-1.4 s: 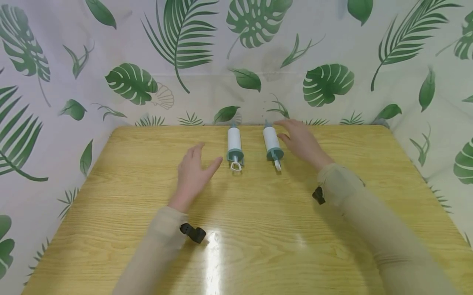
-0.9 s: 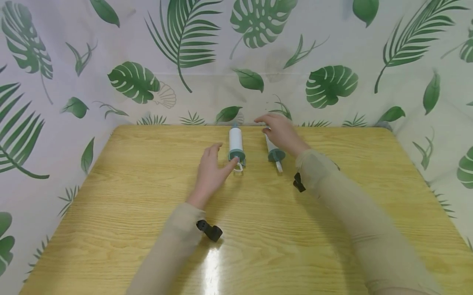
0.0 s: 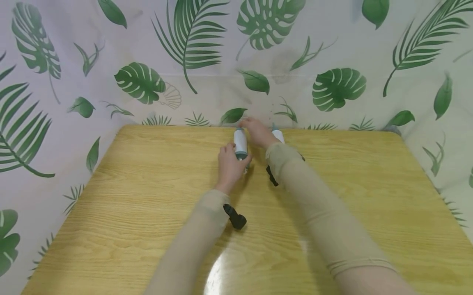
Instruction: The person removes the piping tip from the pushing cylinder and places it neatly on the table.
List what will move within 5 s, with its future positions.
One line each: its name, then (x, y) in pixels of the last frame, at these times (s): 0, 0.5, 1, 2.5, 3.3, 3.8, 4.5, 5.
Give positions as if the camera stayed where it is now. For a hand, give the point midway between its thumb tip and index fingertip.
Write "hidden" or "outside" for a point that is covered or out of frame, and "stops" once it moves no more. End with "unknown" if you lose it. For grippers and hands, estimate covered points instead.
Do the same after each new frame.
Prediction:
white piping cylinder with plunger: (240, 145) (240, 145) (238, 146) (247, 164) (254, 172) (257, 171) (257, 174) (257, 175)
long teal piping tip: hidden hidden hidden (278, 154) (290, 168) (296, 170) (296, 174) (296, 176)
teal screw ring: hidden hidden hidden (270, 155) (280, 169) (285, 169) (284, 173) (284, 175)
left hand: (250, 150) (249, 149) (246, 150) (246, 167) (251, 174) (249, 171) (250, 174) (250, 175)
right hand: (252, 132) (250, 135) (252, 135) (272, 157) (282, 169) (287, 169) (287, 172) (285, 173)

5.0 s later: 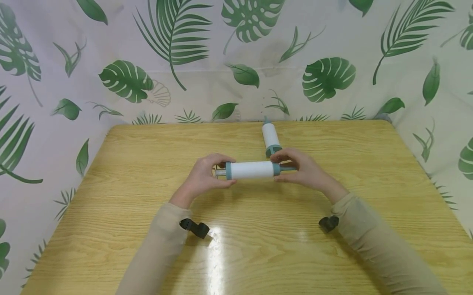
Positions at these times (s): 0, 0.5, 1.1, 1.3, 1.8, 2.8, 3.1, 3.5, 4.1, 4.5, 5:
white piping cylinder with plunger: (249, 170) (249, 172) (248, 173) (248, 173) (247, 174) (248, 175) (248, 175) (248, 175) (246, 175) (246, 177) (245, 180)

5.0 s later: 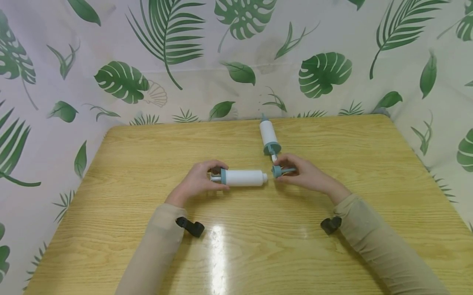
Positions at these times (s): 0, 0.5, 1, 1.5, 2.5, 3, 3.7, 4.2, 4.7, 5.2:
long teal piping tip: (288, 170) (288, 172) (286, 173) (286, 175) (276, 176) (277, 176) (269, 176) (269, 178) (268, 178) (260, 178)
teal screw ring: (277, 171) (277, 172) (276, 173) (275, 175) (266, 176) (266, 176) (258, 174) (260, 177) (263, 178) (264, 178)
left hand: (236, 176) (236, 177) (236, 177) (239, 172) (266, 176) (268, 175) (262, 174) (263, 176) stops
right hand: (280, 170) (279, 171) (279, 172) (278, 174) (271, 174) stops

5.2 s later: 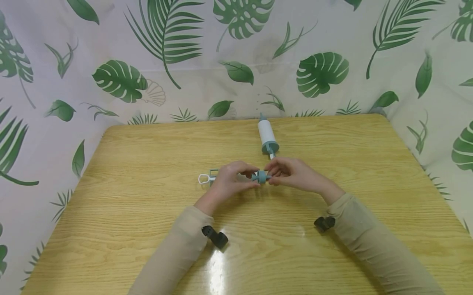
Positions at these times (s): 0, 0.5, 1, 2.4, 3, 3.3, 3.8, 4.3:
long teal piping tip: (259, 177) (257, 175) (258, 175) (275, 173) (278, 175) stops
teal screw ring: (262, 177) (265, 175) (266, 174) (291, 172) (298, 174) (299, 176) stops
left hand: (264, 175) (265, 174) (264, 174) (276, 172) (280, 175) stops
right hand: (272, 174) (271, 174) (273, 172) (295, 170) (300, 171) stops

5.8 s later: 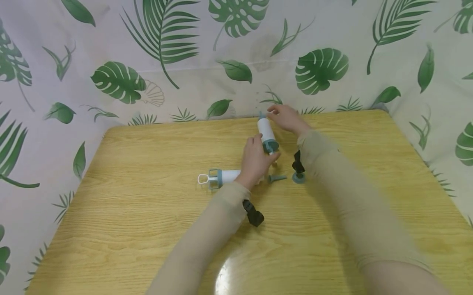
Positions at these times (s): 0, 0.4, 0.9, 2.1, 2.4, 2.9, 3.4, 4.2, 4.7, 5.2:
white piping cylinder with plunger: (267, 133) (267, 133) (266, 135) (261, 132) (261, 135) (258, 137) (250, 141) (249, 146) stops
long teal piping tip: (261, 113) (260, 114) (261, 115) (283, 113) (288, 114) (294, 121) (288, 131) (285, 142) hidden hidden
teal screw ring: hidden hidden hidden (277, 117) (280, 120) (281, 127) (275, 135) (274, 143) stops
left hand: (275, 143) (274, 143) (271, 142) (256, 140) (253, 142) (250, 145) (244, 145) (243, 149) stops
right hand: (272, 116) (271, 117) (269, 119) (284, 118) (285, 122) (285, 127) (280, 134) (277, 143) stops

